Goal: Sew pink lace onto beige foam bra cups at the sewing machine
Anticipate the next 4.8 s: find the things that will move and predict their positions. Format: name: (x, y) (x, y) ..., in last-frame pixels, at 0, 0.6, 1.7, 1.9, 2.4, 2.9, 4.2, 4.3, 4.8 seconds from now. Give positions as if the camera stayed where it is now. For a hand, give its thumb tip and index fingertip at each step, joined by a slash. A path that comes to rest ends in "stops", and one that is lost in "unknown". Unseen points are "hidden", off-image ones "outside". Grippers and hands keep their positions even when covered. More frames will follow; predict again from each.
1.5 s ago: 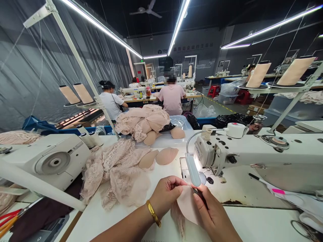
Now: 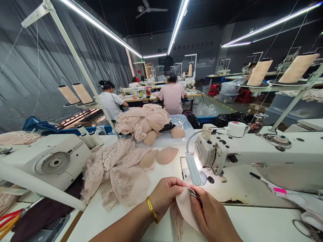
beige foam bra cup with pink lace: (185, 208) (187, 210) (186, 213) (185, 213) (186, 213) (187, 221) outside (197, 236) outside
black thread snips: (195, 195) (199, 194) (197, 195) (194, 196) (215, 196) (237, 196) stops
left hand: (186, 192)/(188, 189) (186, 190)/(187, 189) (185, 193)/(188, 191) (185, 193)/(188, 191) (184, 192)/(188, 190) (190, 193)/(189, 191) (192, 223)/(193, 210) (185, 216)/(180, 199) (198, 241)/(197, 232)
right hand: (195, 197)/(189, 188) (198, 196)/(192, 189) (196, 198)/(192, 193) (195, 199)/(190, 190) (197, 200)/(187, 189) (207, 218)/(197, 209) (210, 236)/(206, 234) (208, 230)/(208, 237) (202, 238)/(197, 223)

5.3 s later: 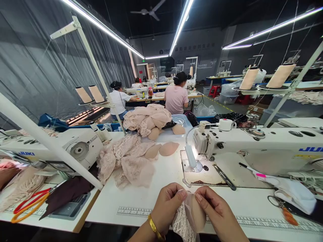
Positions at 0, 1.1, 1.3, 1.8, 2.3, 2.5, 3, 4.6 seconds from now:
beige foam bra cup with pink lace: (190, 214) (192, 210) (192, 210) (192, 210) (187, 195) (184, 196) (183, 191) (197, 174)
left hand: (187, 191)/(183, 199) (186, 202)/(192, 201) (187, 203)/(193, 201) (187, 202)/(191, 199) (183, 189)/(186, 184) (183, 189)/(187, 185) (181, 187)/(188, 181) (189, 175)/(188, 175)
right hand: (197, 192)/(198, 204) (208, 210)/(197, 204) (208, 208)/(197, 204) (202, 191)/(202, 197) (202, 188)/(199, 182) (195, 192)/(195, 186) (194, 199)/(189, 183) (210, 172)/(198, 170)

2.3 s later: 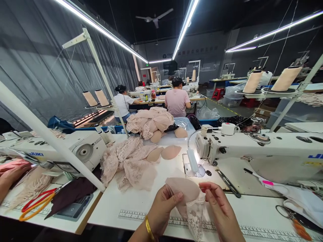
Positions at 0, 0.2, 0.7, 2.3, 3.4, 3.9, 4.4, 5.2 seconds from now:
beige foam bra cup with pink lace: (189, 200) (185, 201) (183, 196) (200, 182) hidden (202, 181) stops
left hand: (185, 194)/(188, 189) (184, 194)/(188, 190) (182, 191)/(189, 186) (191, 180)/(190, 180) unknown
right hand: (204, 194)/(202, 188) (196, 197)/(197, 192) (195, 205)/(191, 188) (213, 177)/(201, 175) unknown

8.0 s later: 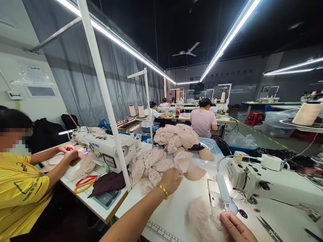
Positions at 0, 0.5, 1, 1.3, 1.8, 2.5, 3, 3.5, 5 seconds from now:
pink lace piece: (203, 226) (204, 222) (205, 224) (207, 228) (205, 236) (200, 198) (211, 207) (214, 215) (224, 217)
sheer pink mesh lining: (174, 174) (178, 172) (181, 171) (201, 193) (207, 212) (209, 189) (217, 190) (222, 186) (228, 193)
left hand: (184, 182)/(183, 178) (179, 173)/(177, 169) (176, 167)/(174, 167) (183, 188)/(183, 193) (212, 221)/(213, 203) (201, 216)/(194, 203) (207, 202)/(211, 201) (219, 210)/(214, 211) unknown

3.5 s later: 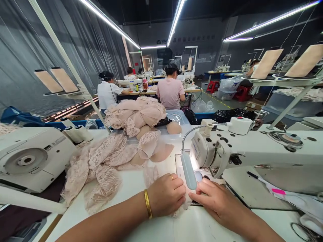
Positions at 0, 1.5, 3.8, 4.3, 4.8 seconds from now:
pink lace piece: (179, 200) (189, 195) outside outside (191, 236)
sheer pink mesh lining: (184, 197) (191, 194) outside outside outside
right hand: (201, 196)/(194, 200) (203, 188)/(195, 187) unknown

